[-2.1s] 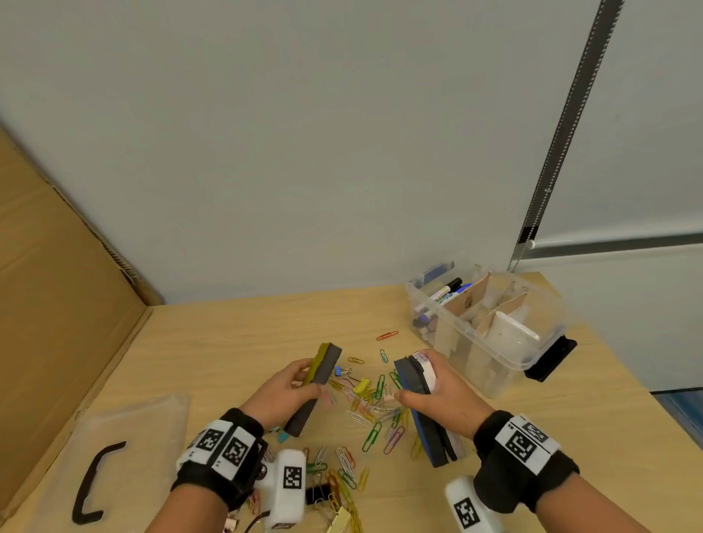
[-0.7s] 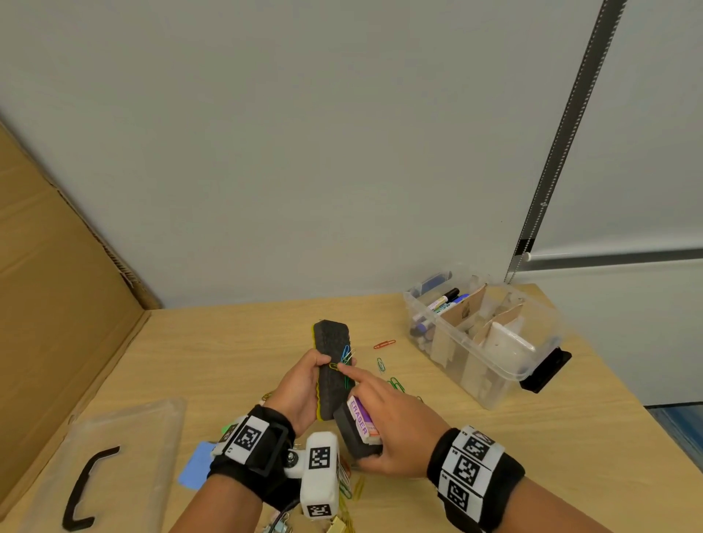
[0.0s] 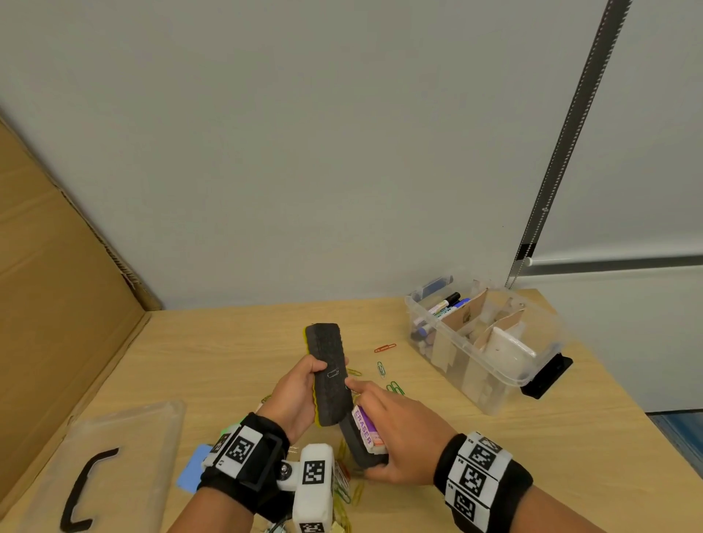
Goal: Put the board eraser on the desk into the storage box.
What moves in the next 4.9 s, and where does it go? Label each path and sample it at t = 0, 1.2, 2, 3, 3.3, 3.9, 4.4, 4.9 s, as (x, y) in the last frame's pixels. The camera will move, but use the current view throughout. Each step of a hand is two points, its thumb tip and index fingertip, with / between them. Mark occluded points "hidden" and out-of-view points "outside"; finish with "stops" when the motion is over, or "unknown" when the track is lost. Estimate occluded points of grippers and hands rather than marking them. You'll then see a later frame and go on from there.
yellow board eraser: (327, 373) (354, 360) (341, 355) (352, 389) (349, 387) (347, 390) (344, 393) (380, 383)
blue board eraser: (364, 436) (394, 422) (405, 444) (486, 279) (478, 289) (476, 305) (475, 326) (473, 336)
left hand: (323, 363)/(345, 358) (349, 347)/(373, 354) (343, 346)/(354, 341) (366, 379)/(361, 360) (363, 377)/(357, 358) (360, 379)/(356, 362) (358, 382)/(352, 365) (399, 390)/(386, 351)
right hand: (351, 467)/(351, 407) (382, 458)/(370, 366) (404, 474)/(396, 422) (497, 270)/(498, 239) (486, 281)/(478, 255) (485, 280)/(478, 269) (499, 307)/(504, 308) (452, 307)/(446, 309)

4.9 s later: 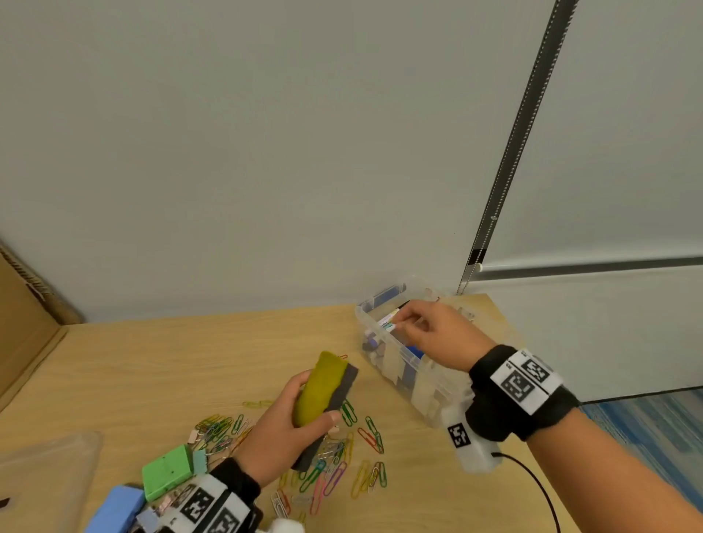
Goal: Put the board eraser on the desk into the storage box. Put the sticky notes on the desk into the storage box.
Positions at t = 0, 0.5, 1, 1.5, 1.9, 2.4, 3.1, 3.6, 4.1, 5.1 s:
yellow board eraser: (323, 404) (449, 292) (420, 330) (414, 345) (420, 345) (422, 343) (422, 343) (422, 343) hidden hidden
green sticky note pack: (167, 470) (167, 470) (167, 470) (167, 470) (167, 470) (167, 470) (157, 478) (315, 356) (411, 337) hidden
blue sticky note pack: (115, 510) (115, 510) (115, 510) (115, 510) (115, 510) (115, 510) (131, 501) (175, 459) (228, 430) (415, 344)
left hand: (341, 414)/(329, 370) (404, 328)/(396, 305) (420, 348)/(394, 319) (415, 348)/(394, 320) (401, 359)/(391, 325) (134, 471)/(139, 442) (130, 518)/(135, 495) (176, 465)/(187, 444) (230, 435)/(236, 405) (421, 361)/(404, 299)
right hand: (398, 321)/(393, 324) (470, 283)/(470, 276) (440, 312)/(445, 295) (429, 342)/(425, 333) (436, 333)/(429, 333) (345, 410)/(339, 383) (182, 479)/(156, 454) (321, 366)/(312, 334) (412, 337)/(421, 326) (414, 347)/(405, 341)

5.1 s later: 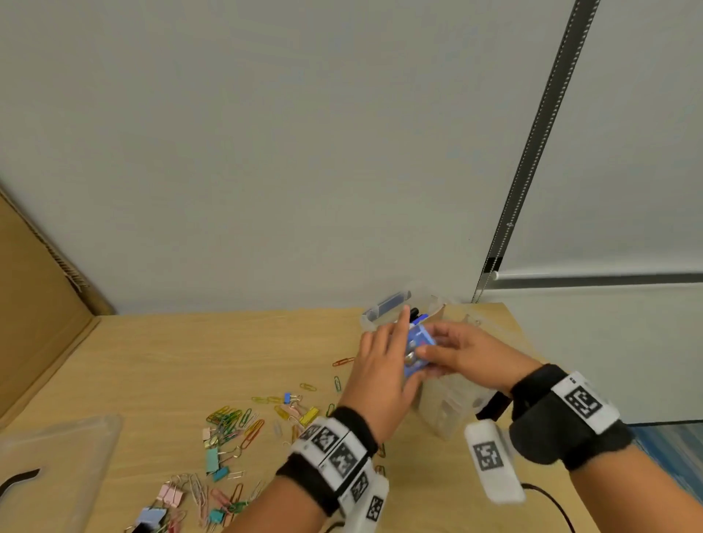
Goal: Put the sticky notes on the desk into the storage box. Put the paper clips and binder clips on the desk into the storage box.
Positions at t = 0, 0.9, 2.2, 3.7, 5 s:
blue sticky note pack: (417, 347) (429, 341) (435, 345) stops
mint binder clip: (212, 459) (212, 459) (212, 459) (210, 454) (439, 349)
small yellow binder clip: (310, 415) (310, 415) hidden (320, 404) hidden
left hand: (423, 365)/(407, 302) (420, 349)/(402, 323) (171, 495)/(166, 491) (216, 463)/(209, 445) (446, 357)/(438, 339)
right hand: (416, 351)/(408, 345) (437, 346)/(430, 335) (296, 402)/(282, 395) (308, 408)/(316, 388) (499, 364)/(510, 344)

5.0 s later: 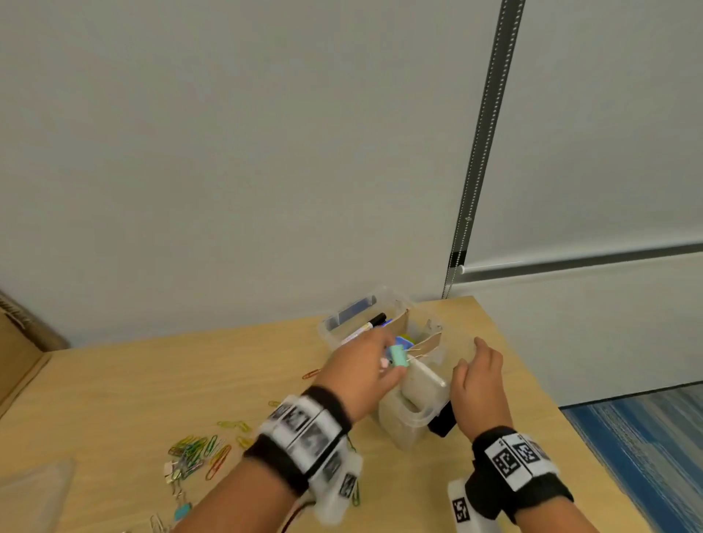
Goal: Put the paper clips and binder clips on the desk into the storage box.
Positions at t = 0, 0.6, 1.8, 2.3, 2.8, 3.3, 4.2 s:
left hand: (405, 363)/(397, 345) (435, 368)/(450, 347) (171, 464)/(177, 453) (157, 458)/(153, 465) (175, 459)/(169, 468) (173, 476)/(174, 469) (176, 493)/(169, 481)
right hand: (464, 362)/(475, 339) (462, 360)/(473, 339) (309, 443)/(297, 428) (318, 445)/(312, 438) (319, 457)/(307, 447) (312, 461)/(310, 441) (174, 515)/(198, 491)

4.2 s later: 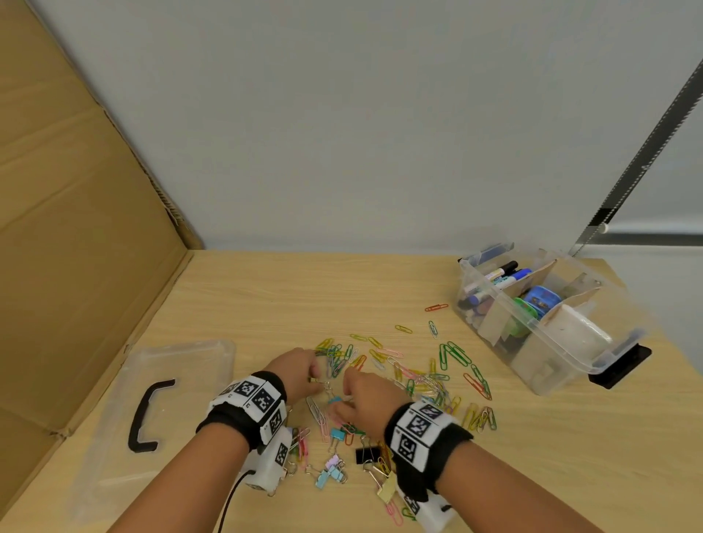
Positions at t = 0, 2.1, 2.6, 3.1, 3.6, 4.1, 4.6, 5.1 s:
large black binder clip: (368, 455) (368, 455) (368, 455) (368, 455) (352, 407) (300, 427) (317, 456) (356, 381)
large pale yellow binder clip: (388, 488) (388, 488) (388, 488) (386, 485) (410, 436) hidden hidden hidden
left hand: (323, 383)/(318, 373) (608, 320)/(598, 314) (405, 330)/(419, 334) (364, 449)/(372, 431) (348, 407)/(337, 408) (317, 434)/(322, 434) (334, 474)/(331, 457) (384, 384)/(378, 375)
right hand: (333, 399)/(346, 385) (642, 328)/(635, 301) (612, 332)/(626, 295) (374, 504)/(387, 465) (417, 434)/(396, 428) (330, 454)/(334, 440) (355, 442)/(365, 454) (612, 273)/(622, 286)

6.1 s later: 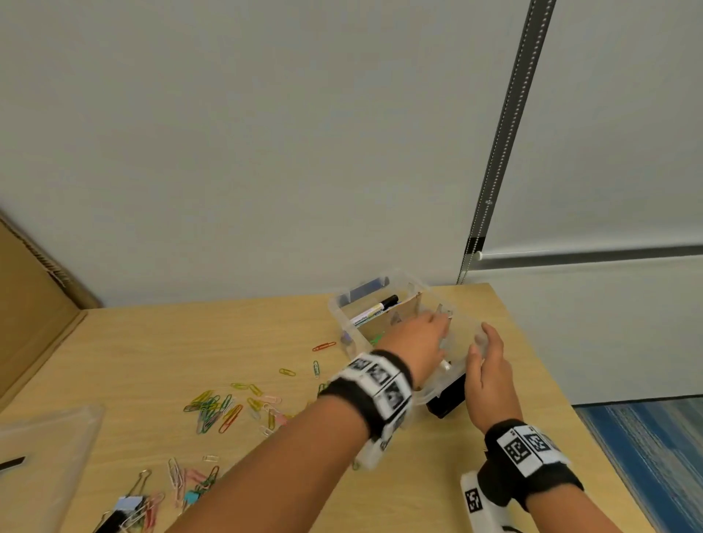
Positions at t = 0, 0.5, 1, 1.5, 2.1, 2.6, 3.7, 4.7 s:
black binder clip: (112, 522) (112, 522) (112, 522) (112, 522) (112, 522) (120, 511) (130, 511) (244, 421)
purple binder clip: outside outside outside outside outside outside (95, 491) (220, 428)
light blue binder clip: (129, 504) (129, 504) (129, 504) (129, 504) (116, 486) hidden (83, 485) (211, 419)
left hand: (442, 344)/(444, 331) (440, 351)/(450, 339) (237, 387)/(245, 376) (120, 497)/(141, 484) (124, 486)/(135, 473) (90, 485)/(87, 497) (107, 498)/(115, 474) (247, 434)/(236, 417)
right hand: (472, 349)/(481, 324) (477, 351)/(483, 325) (429, 359)/(441, 329) (195, 515)/(173, 505) (172, 498)/(169, 492) outside/(126, 526) outside/(136, 516) (393, 330)/(402, 356)

